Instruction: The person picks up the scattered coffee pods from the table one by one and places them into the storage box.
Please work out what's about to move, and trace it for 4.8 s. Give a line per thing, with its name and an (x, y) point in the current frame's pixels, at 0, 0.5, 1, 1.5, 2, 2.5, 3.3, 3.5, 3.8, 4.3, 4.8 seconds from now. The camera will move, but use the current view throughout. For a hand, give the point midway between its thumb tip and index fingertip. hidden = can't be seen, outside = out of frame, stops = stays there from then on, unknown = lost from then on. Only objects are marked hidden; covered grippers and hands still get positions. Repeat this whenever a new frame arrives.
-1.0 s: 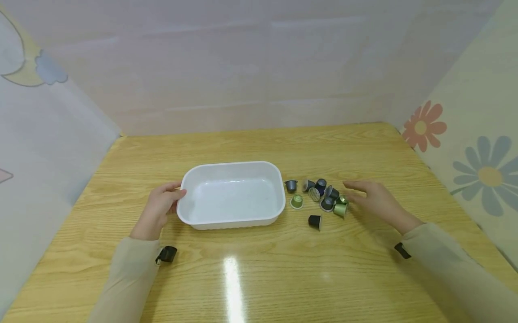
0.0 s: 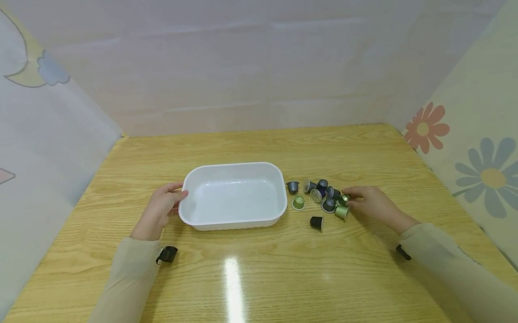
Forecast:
green coffee pod: (344, 199) (347, 193) (335, 186) (320, 184) (307, 184) (293, 184) (281, 185) (276, 185) (269, 187) (261, 190) (250, 196)
right hand: (350, 198) (354, 192) (342, 184) (329, 181) (315, 181) (303, 181) (288, 184) (284, 185) (278, 188) (269, 192) (258, 197)

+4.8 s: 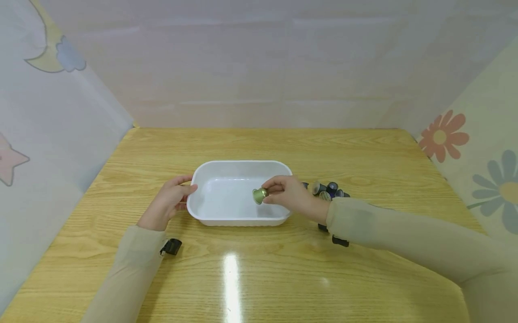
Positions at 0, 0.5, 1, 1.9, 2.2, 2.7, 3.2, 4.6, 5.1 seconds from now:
green coffee pod: (260, 195) (253, 199) (250, 199) (258, 205) stops
black coffee pod: (323, 228) (323, 228) (323, 228) (323, 228) (323, 228) (323, 228) (323, 228) (325, 221) (316, 200)
right hand: (268, 196) (261, 199) (258, 200) (276, 191) (292, 189) (316, 197) (324, 211) (323, 224) (316, 202)

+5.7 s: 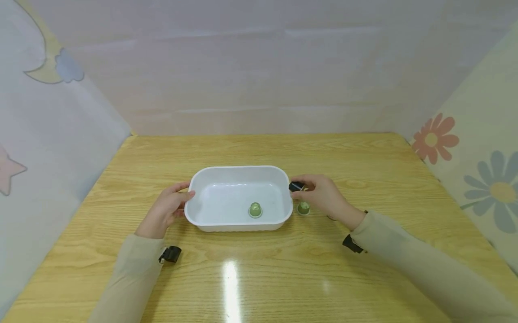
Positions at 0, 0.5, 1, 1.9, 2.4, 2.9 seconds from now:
black coffee pod: (296, 187) (286, 180) (274, 177) (264, 180) (263, 190) (263, 190)
right hand: (296, 188) (287, 181) (275, 179) (263, 181) (269, 178) (294, 183)

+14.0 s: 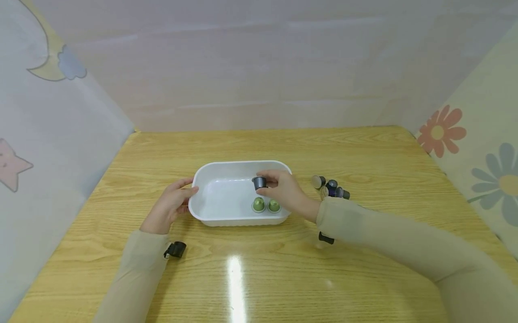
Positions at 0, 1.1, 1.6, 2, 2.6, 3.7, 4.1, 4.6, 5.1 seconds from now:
dark grey coffee pod: (259, 182) (244, 195) (241, 203) stops
right hand: (262, 183) (247, 197) (245, 201) (263, 196) (302, 186) (332, 192) (343, 198) (350, 202) (355, 208)

